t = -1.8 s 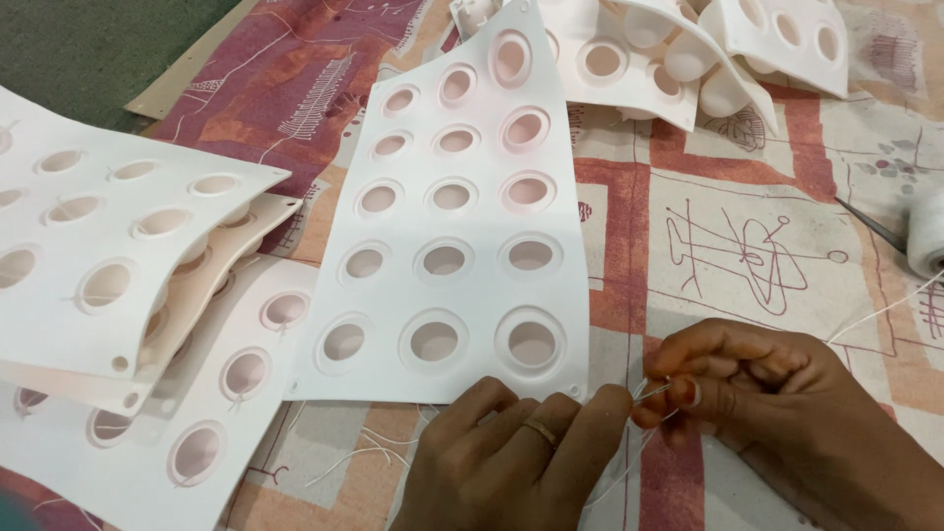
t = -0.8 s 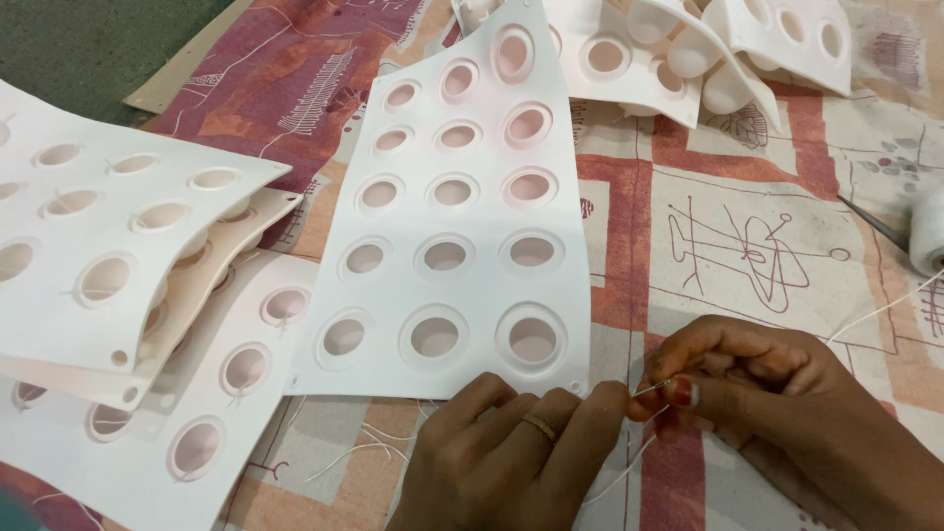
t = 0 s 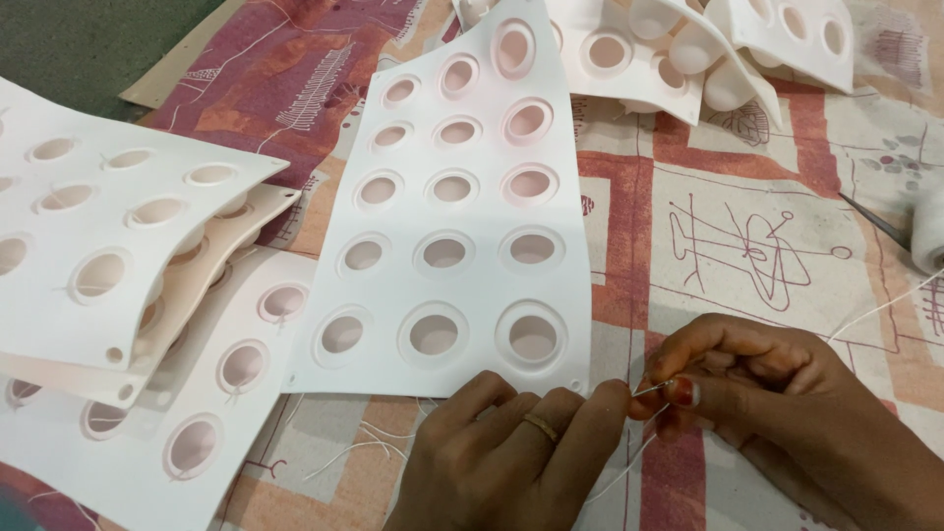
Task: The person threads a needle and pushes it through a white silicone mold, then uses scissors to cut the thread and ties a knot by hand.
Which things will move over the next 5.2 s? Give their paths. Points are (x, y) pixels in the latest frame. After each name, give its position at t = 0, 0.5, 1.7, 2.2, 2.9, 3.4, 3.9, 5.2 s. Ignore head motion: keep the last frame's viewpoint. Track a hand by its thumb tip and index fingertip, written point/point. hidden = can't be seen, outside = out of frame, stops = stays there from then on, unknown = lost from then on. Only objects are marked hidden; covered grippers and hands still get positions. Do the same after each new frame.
short white thread: (665, 397) (666, 395) (688, 373) (672, 408) (681, 420) stops
right hand: (680, 379)/(664, 378) (684, 376)/(667, 377) (671, 386)/(662, 372) (693, 374)/(648, 331) (749, 343)/(711, 337) (734, 469)/(703, 459) (707, 397)/(691, 381) (672, 388)/(661, 385)

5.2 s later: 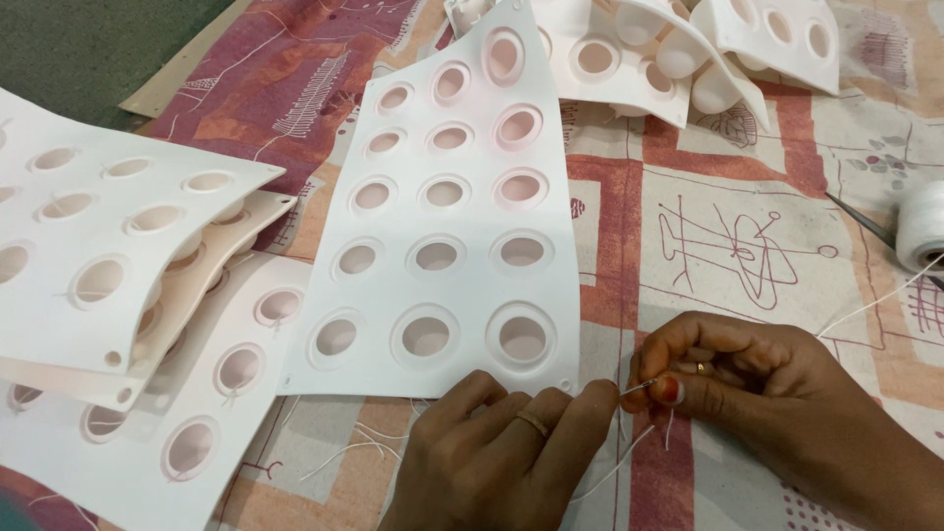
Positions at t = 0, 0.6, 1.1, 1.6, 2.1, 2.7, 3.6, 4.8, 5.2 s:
long metal needle: (624, 392) (624, 391) (623, 393) (622, 392) (621, 392) (620, 393) (625, 388) (631, 397) (643, 330)
short white thread: (671, 414) (680, 408) (673, 409) (675, 409) (675, 411) (674, 412) (670, 410) (680, 408) (736, 328)
left hand: (581, 422)/(592, 379) (576, 422)/(592, 378) (575, 420)/(591, 379) (575, 422)/(591, 380) (575, 420)/(590, 379) (578, 419)/(589, 379) (572, 415)/(590, 377) (596, 434)/(605, 385) (501, 438)/(541, 349)
right hand: (662, 382)/(652, 380) (675, 363)/(660, 378) (667, 374)/(653, 376) (667, 373)/(648, 372) (665, 375)/(649, 372) (662, 375)/(647, 373) (665, 392)/(648, 371) (671, 388)/(660, 369) (751, 297)/(728, 303)

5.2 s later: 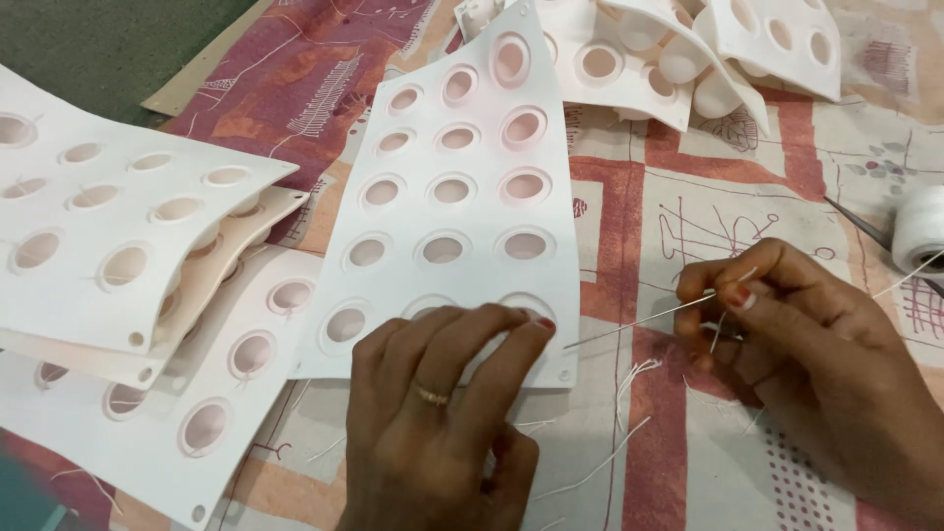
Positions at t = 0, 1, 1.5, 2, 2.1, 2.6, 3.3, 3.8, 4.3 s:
long metal needle: (637, 322) hidden hidden (619, 361) (609, 358) (592, 367) (625, 365) (572, 280) (550, 278)
short white thread: (723, 317) hidden hidden (716, 441) (691, 453) (623, 427) (644, 423) (622, 400) (612, 399)
left hand: (495, 415)/(532, 329) (496, 253)/(495, 278) (489, 251)/(490, 281) (489, 255)/(495, 263) (493, 256)/(500, 257) (531, 280)/(501, 247) (530, 280)/(515, 275) (555, 311)/(535, 303) (530, 291)/(521, 260)

